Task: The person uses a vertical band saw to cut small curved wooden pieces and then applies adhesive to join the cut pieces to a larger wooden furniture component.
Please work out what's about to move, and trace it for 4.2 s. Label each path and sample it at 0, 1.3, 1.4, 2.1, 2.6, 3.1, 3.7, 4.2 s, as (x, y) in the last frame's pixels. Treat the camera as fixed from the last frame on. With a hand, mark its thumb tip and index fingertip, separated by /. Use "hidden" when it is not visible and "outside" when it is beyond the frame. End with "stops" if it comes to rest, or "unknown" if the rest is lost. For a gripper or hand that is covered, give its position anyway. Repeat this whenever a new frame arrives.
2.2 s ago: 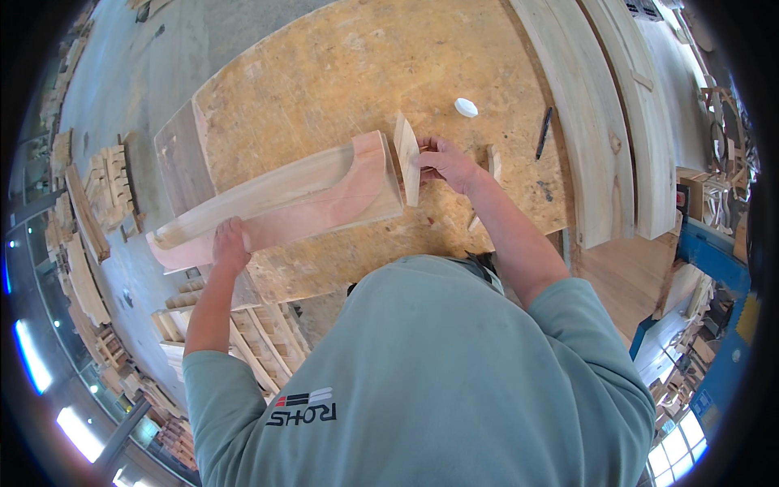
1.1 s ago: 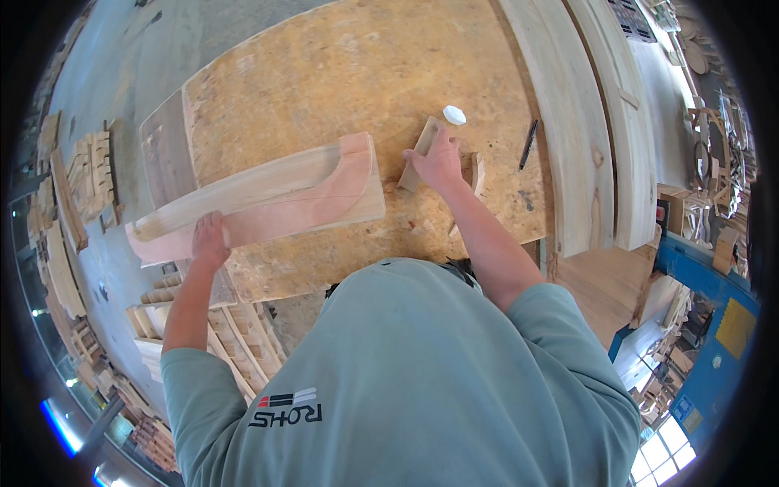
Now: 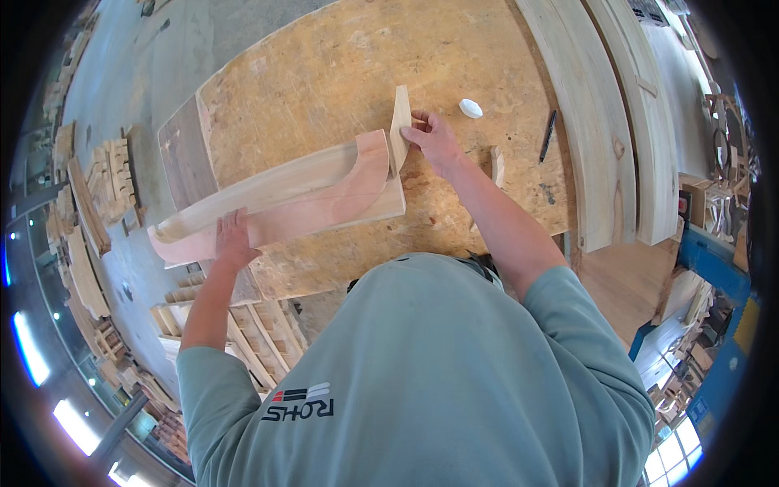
small tapered wooden piece: (399, 129) (383, 127) (383, 127) (373, 124) (362, 121) (356, 122) (360, 122) (362, 121)
left hand: (257, 250)/(244, 210) (268, 248)/(260, 207) stops
right hand: (403, 128)/(407, 115) (386, 130)/(391, 117) (386, 129)/(391, 116) (379, 131)/(380, 117) (373, 125)/(371, 117) (362, 125)/(361, 111) (366, 122)/(366, 110) (366, 123)/(370, 114)

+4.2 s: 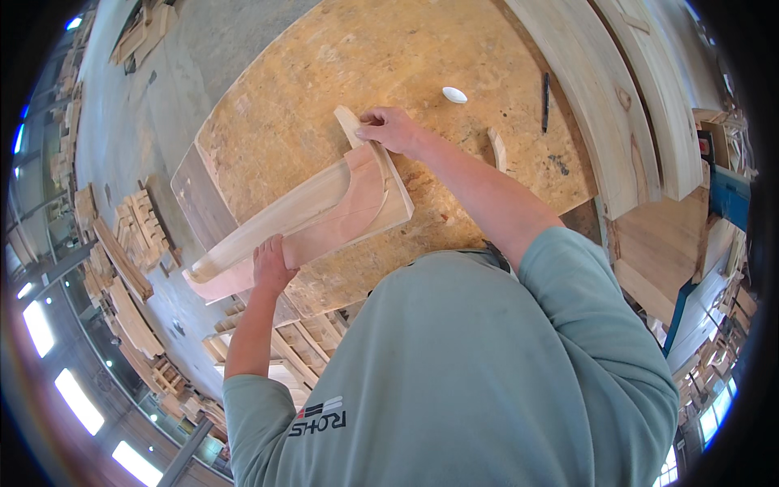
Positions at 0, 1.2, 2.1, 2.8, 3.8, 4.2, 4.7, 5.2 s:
small tapered wooden piece: (354, 131) (354, 132) (358, 134) (363, 129) (513, 219) (566, 305) (606, 371) (646, 372)
right hand: (357, 133)/(361, 122) (357, 134)/(359, 125) (361, 135)/(363, 129) (360, 131)/(365, 126) (536, 216)/(526, 214) (584, 313)/(581, 305) (602, 378)/(619, 377) (637, 378)/(648, 378)

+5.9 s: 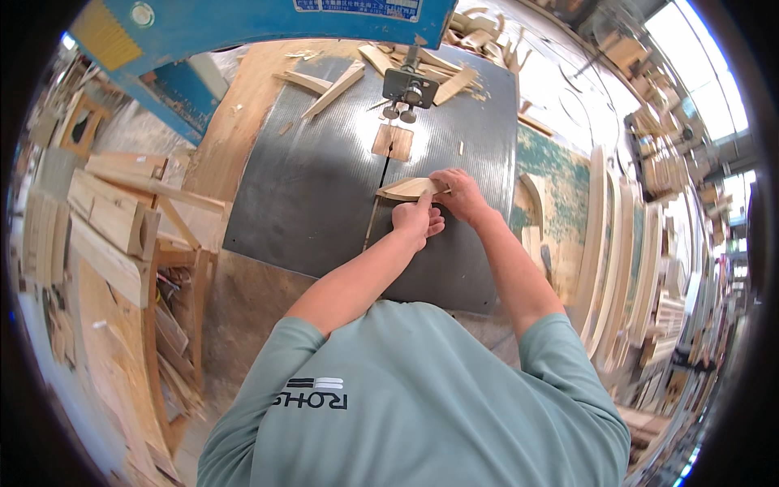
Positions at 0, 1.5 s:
small tapered wooden piece: (411, 189) (430, 145)
left hand: (428, 190)/(433, 206) (452, 148)/(456, 160)
right hand: (436, 197)/(434, 178) (452, 152)/(452, 138)

